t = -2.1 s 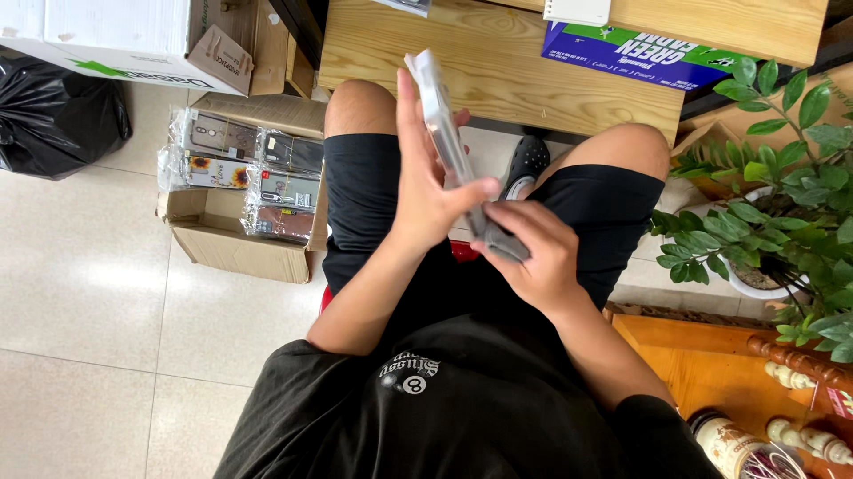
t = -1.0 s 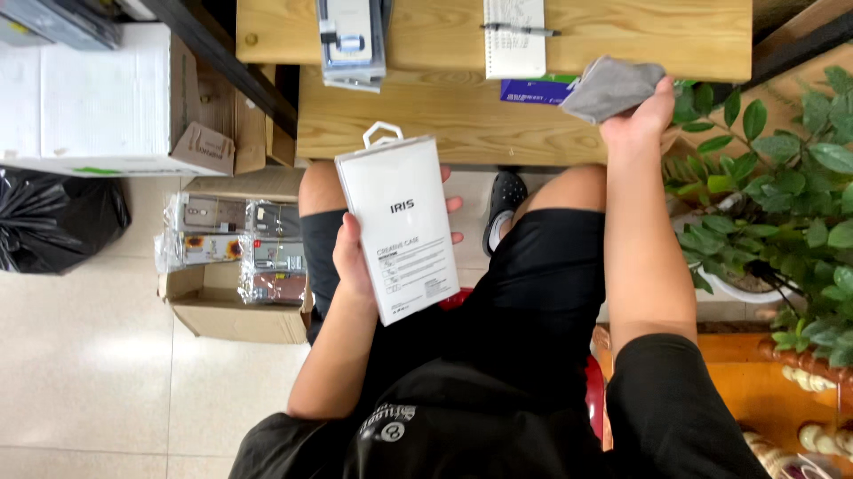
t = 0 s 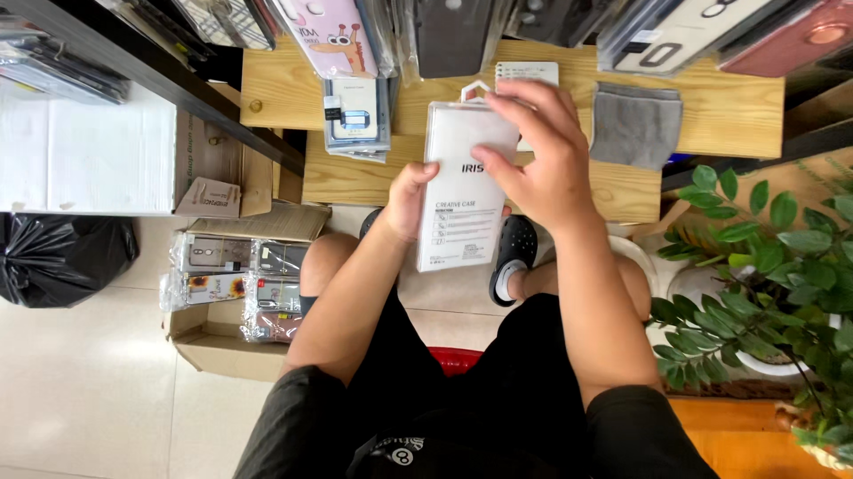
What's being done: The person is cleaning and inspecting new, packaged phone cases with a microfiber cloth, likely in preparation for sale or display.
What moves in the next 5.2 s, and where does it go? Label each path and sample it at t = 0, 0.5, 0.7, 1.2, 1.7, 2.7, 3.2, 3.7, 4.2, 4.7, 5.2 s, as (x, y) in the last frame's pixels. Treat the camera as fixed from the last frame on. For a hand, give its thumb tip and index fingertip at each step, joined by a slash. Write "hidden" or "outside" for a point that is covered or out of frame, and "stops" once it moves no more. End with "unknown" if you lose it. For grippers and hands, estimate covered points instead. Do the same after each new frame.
packaged gold-trimmed phone case: (465, 185) (465, 191) (468, 182) (454, 198) (456, 201) (471, 219) (482, 206) (456, 211) stops
left hand: (427, 168)/(474, 160) (449, 232)/(488, 151) (453, 240)/(487, 158) (442, 227)/(478, 148) (443, 221)/(481, 145) (444, 242)/(494, 175) (448, 255)/(489, 195) (446, 205)/(469, 152) (441, 191)/(463, 144) (448, 184)/(462, 145) (438, 191)/(465, 145)
right hand: (474, 151)/(489, 106) (522, 157)/(512, 144) (521, 165)/(510, 148) (510, 152)/(500, 146) (509, 156)/(500, 152) (517, 158)/(512, 173) (526, 185)/(530, 163) (505, 158)/(505, 157) (484, 160)/(489, 149) (486, 154)/(483, 155) (481, 166)/(481, 160)

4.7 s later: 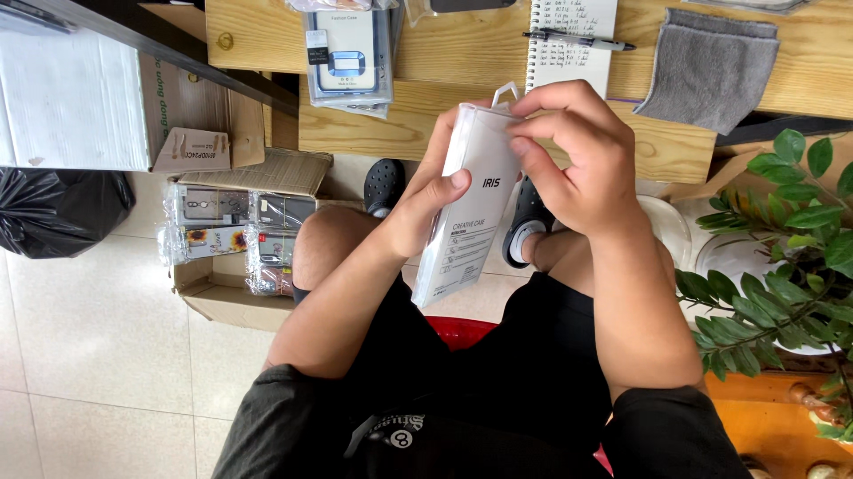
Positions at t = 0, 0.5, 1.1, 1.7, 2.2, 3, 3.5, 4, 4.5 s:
packaged gold-trimmed phone case: (468, 201) (471, 206) (472, 212) (471, 217) (469, 171) (475, 152) (481, 135) (476, 125) (484, 100)
left hand: (465, 178)/(486, 113) (451, 192)/(490, 115) (459, 203)/(500, 129) (485, 209)/(508, 135) (477, 191)/(484, 85) (453, 122)/(445, 111) (477, 128)/(449, 79) (470, 132)/(437, 81) (475, 117)/(439, 75)
right hand: (519, 131)/(514, 131) (510, 149)/(512, 142) (512, 155)/(519, 129) (519, 139)/(526, 128) (496, 155)/(504, 108) (509, 101)/(497, 92) (514, 95)/(510, 96) (506, 101)/(502, 98) (503, 108)/(501, 107)

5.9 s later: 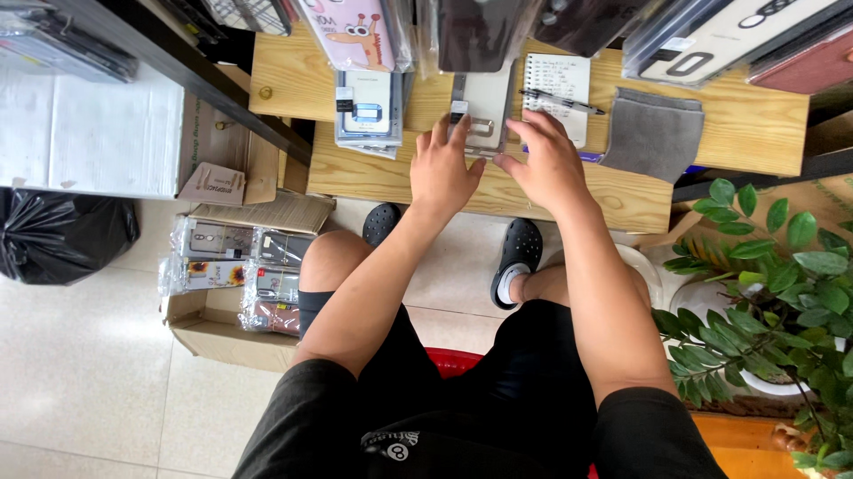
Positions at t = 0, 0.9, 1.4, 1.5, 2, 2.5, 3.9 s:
gray microfiber cloth: (653, 134) (653, 134) (653, 134) (653, 134) (654, 148) (590, 168) (433, 224)
packaged blue-trimmed phone case: (365, 101) (499, 143) (503, 180) (508, 190) (525, 219) (499, 171) (429, 151)
left hand: (481, 166)/(461, 114) (506, 213)/(462, 133) (488, 167)/(487, 162) (491, 177)/(492, 174) (503, 211)/(514, 187) (461, 170)/(479, 137) (380, 158)/(442, 127)
right hand: (497, 156)/(511, 118) (509, 139)/(513, 131) (628, 124)/(624, 128) (695, 150)/(705, 156) (668, 146)/(654, 168) (588, 141)/(613, 133) (419, 279)/(405, 234)

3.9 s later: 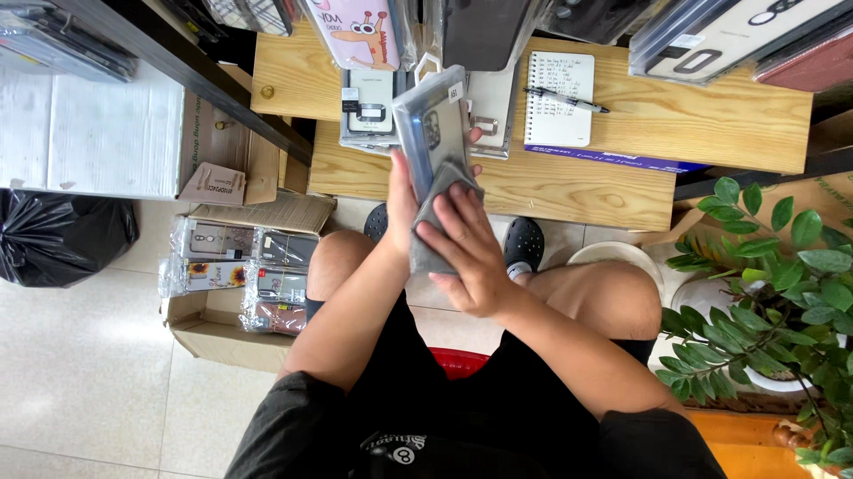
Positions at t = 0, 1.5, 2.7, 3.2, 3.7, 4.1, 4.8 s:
gray microfiber cloth: (444, 217) (460, 228) (460, 260) (457, 177) (516, 141) (464, 179) (537, 222)
packaged blue-trimmed phone case: (437, 144) (386, 149) (445, 162) (474, 192) (476, 203) (455, 170) (450, 167)
left hand: (387, 151)/(449, 119) (336, 112)/(388, 95) (379, 126)/(474, 110) (439, 153)/(484, 160) (448, 168)/(505, 151) (403, 138)/(479, 130) (403, 135)/(465, 113)
right hand: (428, 273)/(414, 228) (480, 282)/(444, 245) (457, 312)/(435, 272) (449, 234)/(449, 174) (496, 184)/(516, 126) (445, 226)/(446, 180) (571, 198)/(550, 195)

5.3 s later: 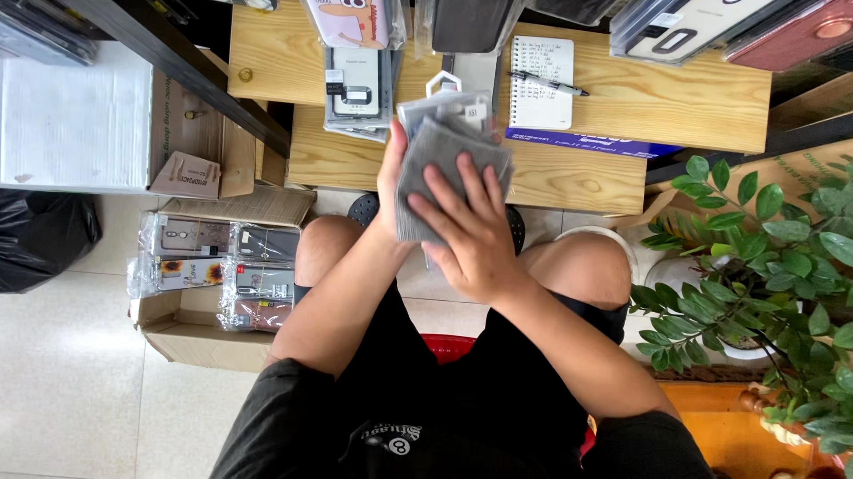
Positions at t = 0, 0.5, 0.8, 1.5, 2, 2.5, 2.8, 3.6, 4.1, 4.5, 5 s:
gray microfiber cloth: (449, 176) (492, 253) (562, 176) (493, 234) (526, 209) (510, 114) (518, 154) (509, 157) (498, 157) (513, 175) (504, 118)
packaged blue-trimmed phone case: (446, 162) (426, 155) (462, 176) (425, 153) (436, 145) (481, 173) (466, 140) (441, 135) (425, 134) (426, 133) (438, 166)
left hand: (396, 140)/(475, 135) (362, 102)/(458, 92) (397, 119)/(462, 109) (343, 113)/(415, 83) (407, 173)/(425, 87) (504, 234)/(482, 122) (507, 196)/(463, 98) (480, 170)/(456, 99) (469, 159)/(438, 86) (473, 158)/(437, 83) (499, 195)/(493, 127)
right hand: (425, 243)/(412, 193) (498, 280)/(480, 246) (576, 166)/(566, 145) (502, 237)/(500, 193) (551, 191)/(537, 188) (535, 151)/(522, 97) (540, 168)/(526, 123) (527, 163)/(499, 152) (506, 174)/(495, 146) (527, 163)/(510, 154) (528, 143)/(519, 104)

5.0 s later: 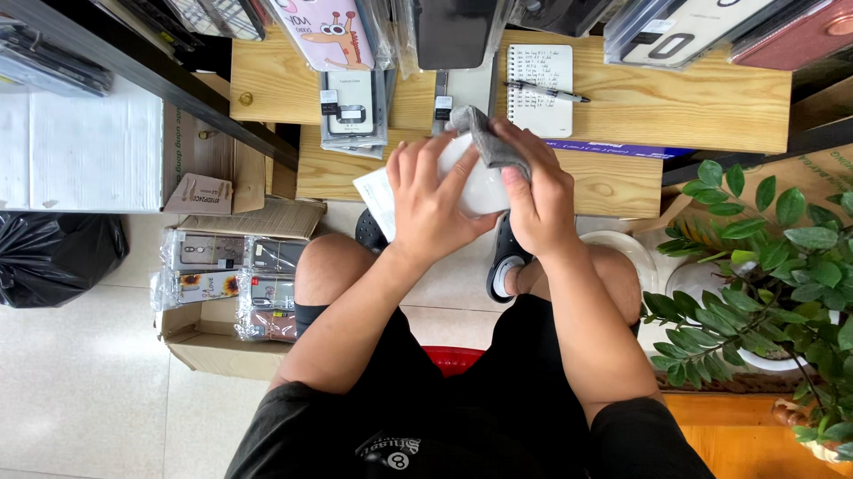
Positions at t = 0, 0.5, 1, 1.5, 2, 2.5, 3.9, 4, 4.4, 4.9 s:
gray microfiber cloth: (488, 140) (485, 138) (477, 168) (513, 192) (521, 159) (523, 160) (456, 175) (443, 193) (417, 257) (548, 155)
packaged blue-trimmed phone case: (429, 186) (420, 190) (399, 166) (417, 153) (477, 198) (467, 178) (440, 201) (433, 183) (395, 157) (428, 179)
left hand: (494, 212)/(482, 147) (499, 200)/(465, 145) (464, 180)/(420, 114) (468, 176)/(409, 104) (493, 250)/(488, 156) (497, 224)/(471, 135) (394, 140)/(470, 140) (379, 134)/(465, 133) (326, 121)/(419, 94) (372, 125)/(448, 114)
right hand: (513, 164)/(503, 125) (498, 171)/(485, 136) (494, 185)/(478, 157) (534, 161)/(510, 178) (552, 156)/(524, 117) (545, 150)/(512, 138) (419, 234)/(403, 192) (406, 255)/(387, 217) (392, 306)/(369, 279) (588, 161)/(568, 136)

